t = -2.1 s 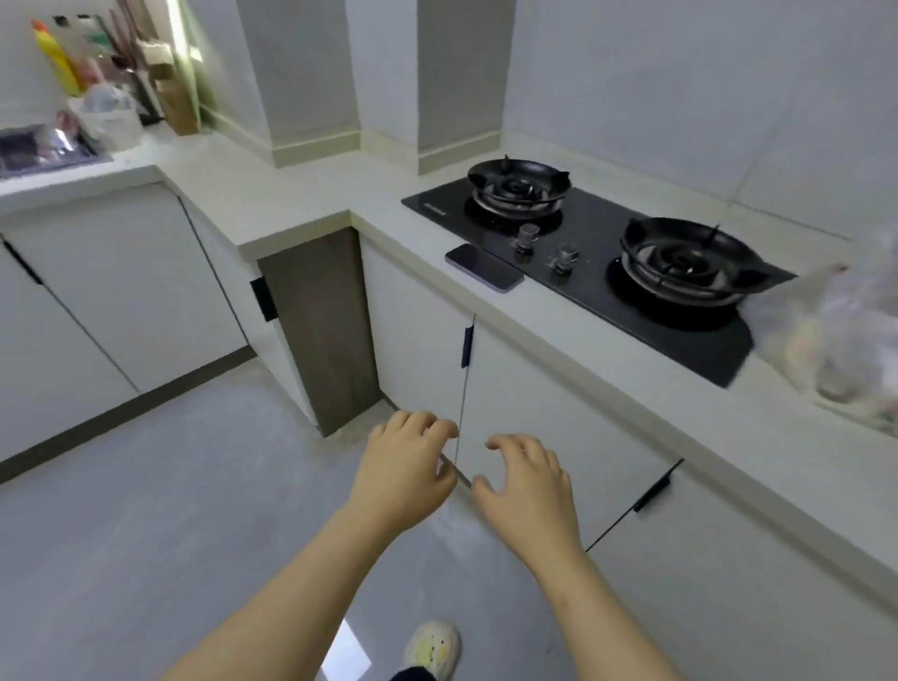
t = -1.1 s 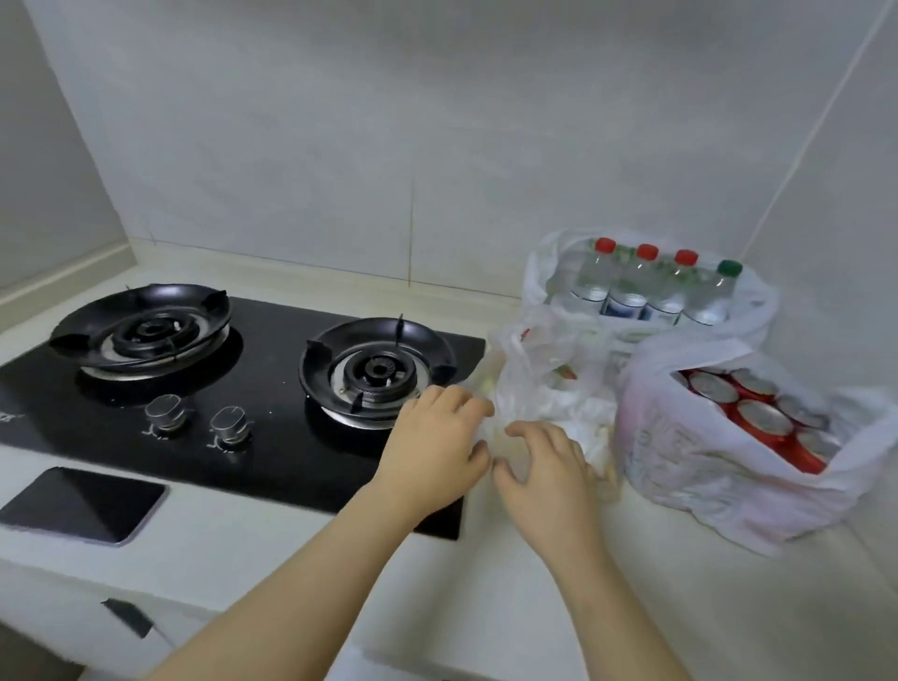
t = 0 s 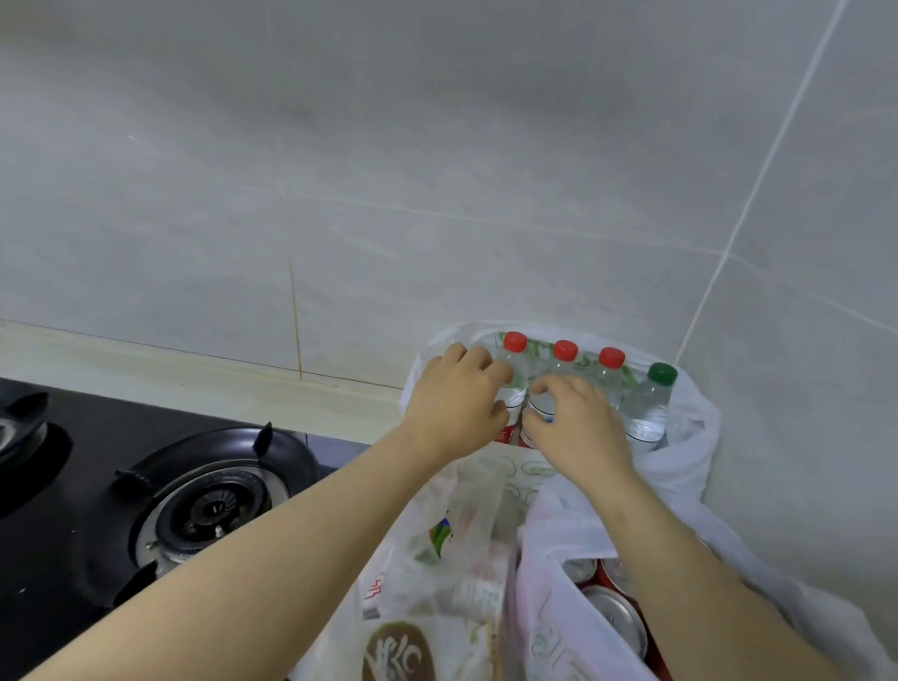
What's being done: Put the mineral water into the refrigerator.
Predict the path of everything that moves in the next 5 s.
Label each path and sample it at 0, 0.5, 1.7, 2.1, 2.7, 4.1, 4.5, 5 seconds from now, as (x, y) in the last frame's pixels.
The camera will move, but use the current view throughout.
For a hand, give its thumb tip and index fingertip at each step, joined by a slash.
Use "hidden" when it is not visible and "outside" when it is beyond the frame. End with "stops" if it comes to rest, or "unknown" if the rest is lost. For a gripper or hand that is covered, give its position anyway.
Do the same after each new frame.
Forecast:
red-capped water bottle: (509, 386) (509, 386) (491, 406) (486, 410) (482, 411) (465, 366) (243, 439) hidden
red-capped water bottle: (551, 382) (551, 382) (553, 410) (548, 412) (534, 416) (548, 389) (395, 443) hidden
left hand: (494, 400)/(498, 380) (522, 360)/(526, 314) (518, 373)/(501, 376) (516, 390)/(505, 389) (514, 392)/(502, 385) (504, 356)/(480, 323) (289, 439)/(260, 376) unknown
right hand: (531, 407)/(531, 384) (559, 359)/(564, 332) (566, 361)/(578, 352) (546, 375)/(554, 368) (514, 383)/(520, 379) (541, 358)/(558, 338) (384, 418)/(396, 393) unknown

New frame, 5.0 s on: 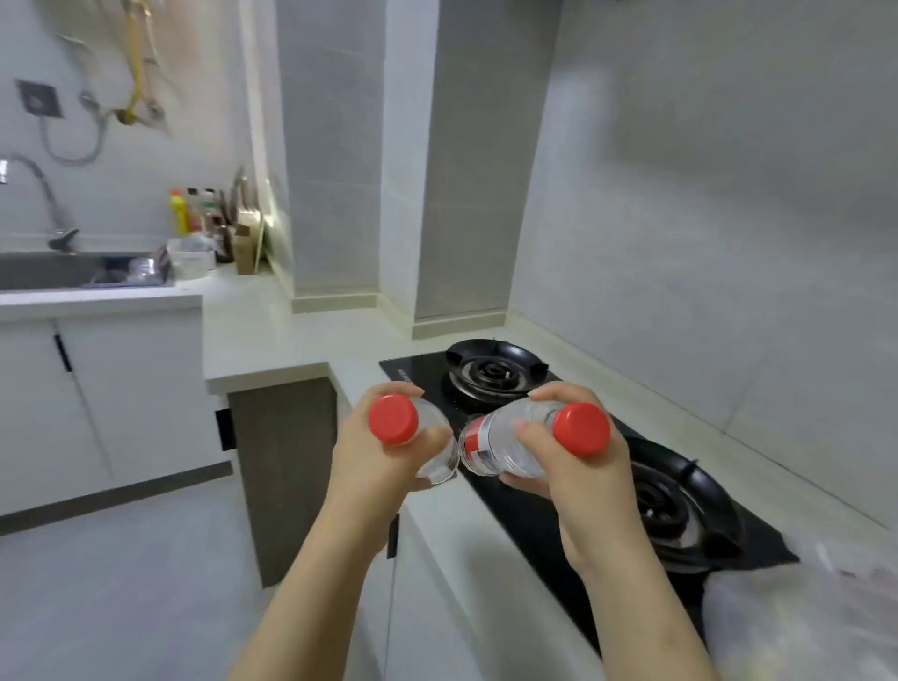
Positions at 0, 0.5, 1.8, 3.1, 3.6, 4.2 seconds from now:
red-capped water bottle: (417, 435) outside hidden hidden hidden hidden
red-capped water bottle: (522, 438) outside hidden hidden hidden hidden
left hand: (450, 431)/(429, 392) outside unknown
right hand: (514, 435)/(528, 404) outside unknown

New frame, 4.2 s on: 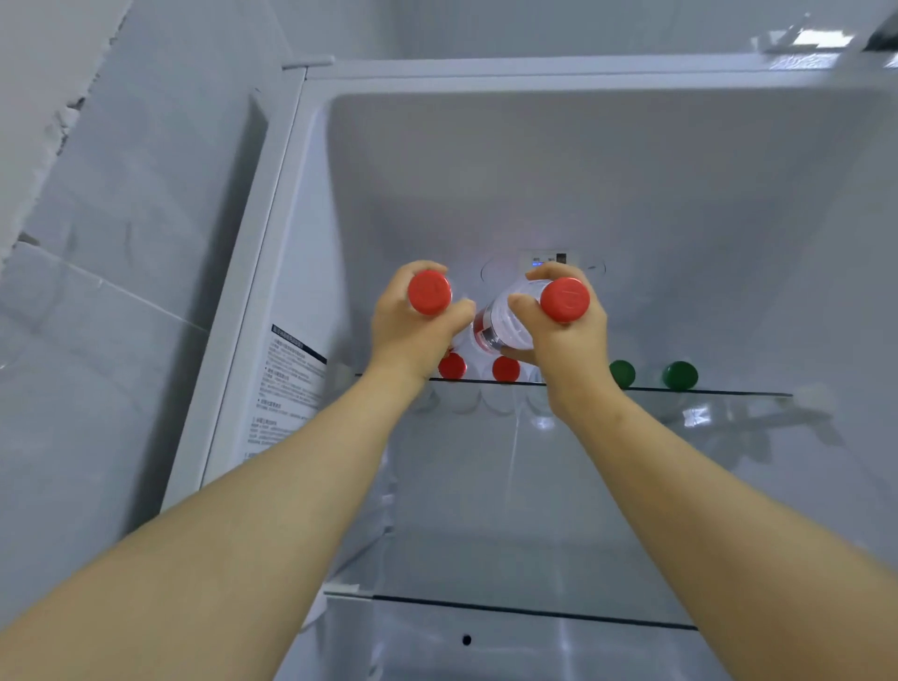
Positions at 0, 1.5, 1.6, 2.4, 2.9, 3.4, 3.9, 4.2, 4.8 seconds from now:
red-capped water bottle: (438, 309) (438, 319) (438, 329) (441, 337) (434, 331) (433, 327) (434, 325) (433, 327) (422, 337)
red-capped water bottle: (522, 316) (500, 327) (500, 328) (493, 331) (485, 332) (482, 337) (472, 341) (476, 333) (484, 340)
left hand: (473, 303)/(454, 273) (446, 307)/(422, 278) (435, 314)/(424, 297) (426, 355)/(439, 299) (421, 332)/(431, 314) (422, 333)/(432, 320) (430, 337)/(435, 324) (429, 331)/(428, 317) (452, 401)/(448, 379)
right hand: (513, 302)/(527, 277) (483, 312)/(522, 284) (487, 311)/(522, 284) (486, 333)/(493, 305) (474, 339)/(485, 313) (474, 319)/(481, 284) (489, 333)/(486, 341) (469, 340)/(478, 323) (526, 418)/(519, 382)

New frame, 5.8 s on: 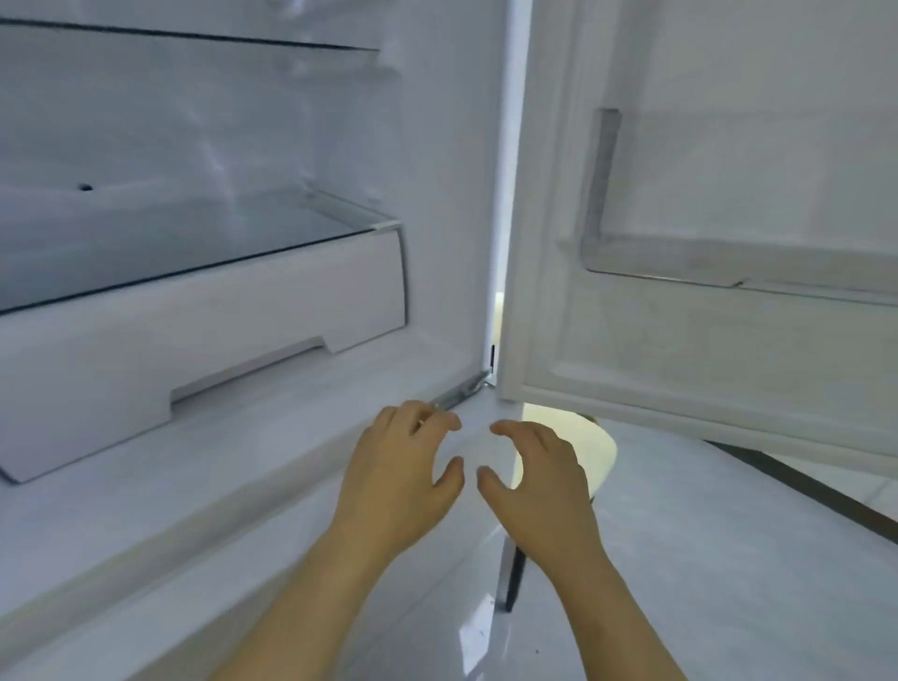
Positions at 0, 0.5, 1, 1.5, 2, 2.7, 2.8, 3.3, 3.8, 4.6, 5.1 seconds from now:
left hand: (459, 459)/(453, 439) outside unknown
right hand: (478, 455)/(485, 412) outside unknown

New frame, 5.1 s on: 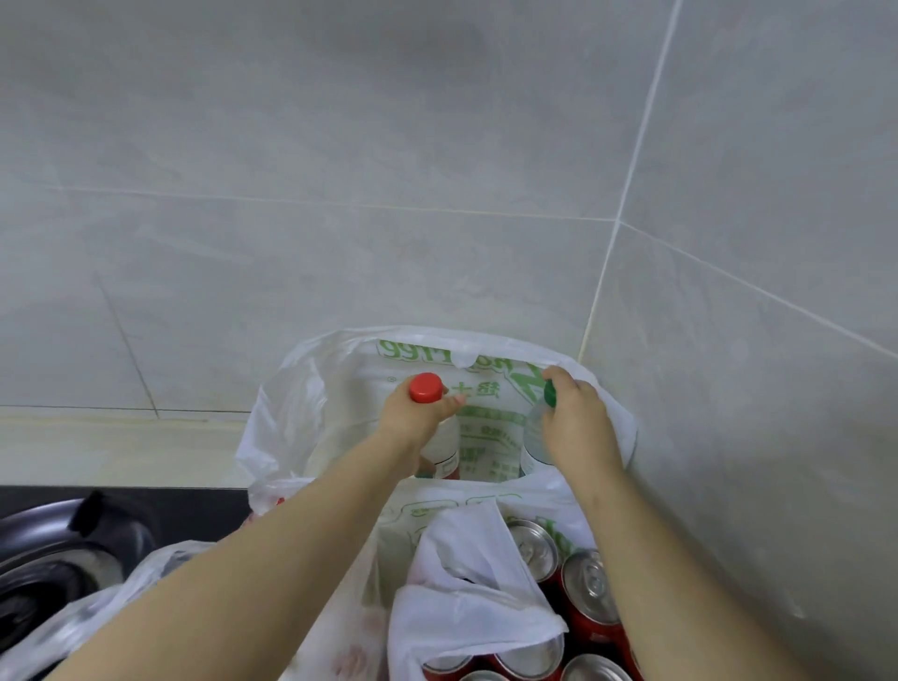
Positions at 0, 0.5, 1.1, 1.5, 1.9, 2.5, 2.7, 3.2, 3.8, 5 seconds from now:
red-capped water bottle: (436, 431) (400, 443) (381, 435) (385, 442) (383, 457) (255, 472) outside hidden hidden hidden
green-capped water bottle: (543, 433) (499, 437) (464, 435) (464, 442) (463, 461) (438, 507) outside hidden hidden hidden
left hand: (467, 391)/(449, 394) (440, 417)/(429, 404) (412, 405)/(391, 406) (415, 419)/(402, 414) (408, 430)/(390, 428) (315, 416)/(275, 378) (156, 544)/(60, 513) unknown
right hand: (558, 406)/(547, 366) (497, 402)/(485, 376) (452, 411)/(453, 405) (446, 421)/(451, 409) (449, 433)/(454, 421) (441, 432)/(453, 405) (332, 555)/(350, 531) unknown

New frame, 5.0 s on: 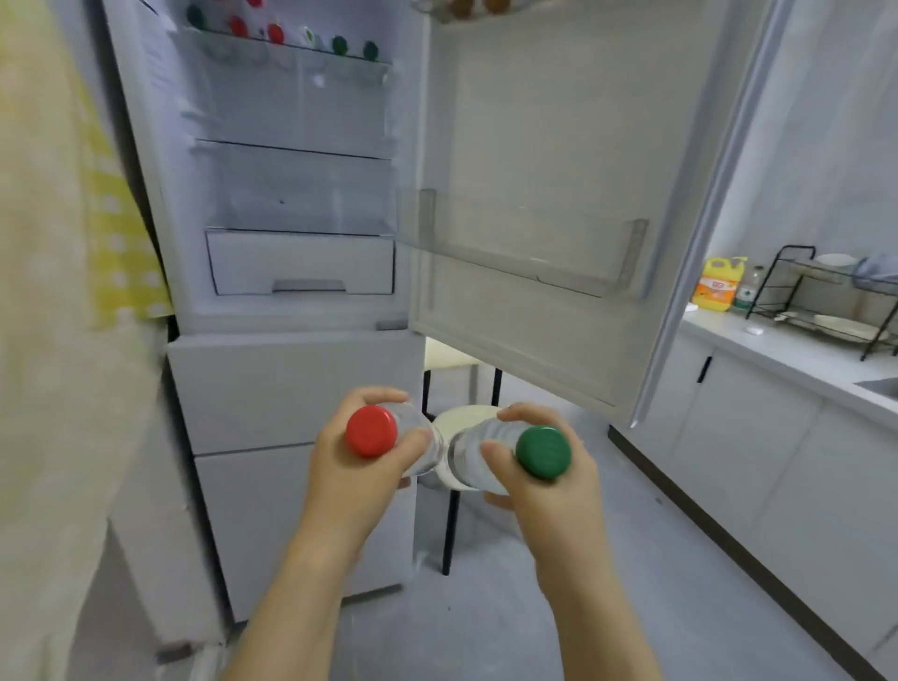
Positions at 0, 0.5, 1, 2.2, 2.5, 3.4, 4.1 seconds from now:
red-capped water bottle: (400, 440) (248, 292) (251, 188) (227, 7) outside outside (289, 2)
green-capped water bottle: (501, 455) (323, 294) (317, 191) (288, 25) (297, 17) (313, 14) (316, 12)
left hand: (439, 431)/(414, 399) (270, 283)/(256, 262) (265, 182)/(253, 160) (240, 3)/outside outside outside (297, 6)/outside
right hand: (481, 452)/(492, 417) (314, 289)/(319, 268) (306, 190)/(309, 171) (287, 23)/(292, 9) (292, 12)/outside (305, 2)/outside outside

